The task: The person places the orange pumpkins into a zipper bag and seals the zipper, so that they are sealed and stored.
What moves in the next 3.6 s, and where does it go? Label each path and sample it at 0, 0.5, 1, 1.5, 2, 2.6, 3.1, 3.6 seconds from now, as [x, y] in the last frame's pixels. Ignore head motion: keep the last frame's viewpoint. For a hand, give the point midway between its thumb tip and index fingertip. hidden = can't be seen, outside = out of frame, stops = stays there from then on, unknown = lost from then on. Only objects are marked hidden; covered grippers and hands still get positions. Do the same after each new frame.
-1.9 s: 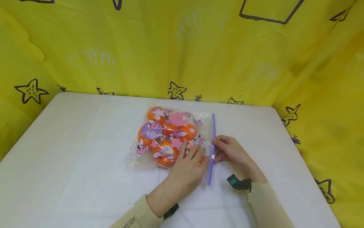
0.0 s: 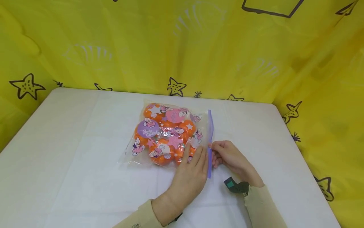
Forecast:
right hand: [212, 151] [210, 146] [209, 140] [209, 135] [208, 131] [208, 125] [208, 122] [208, 116]

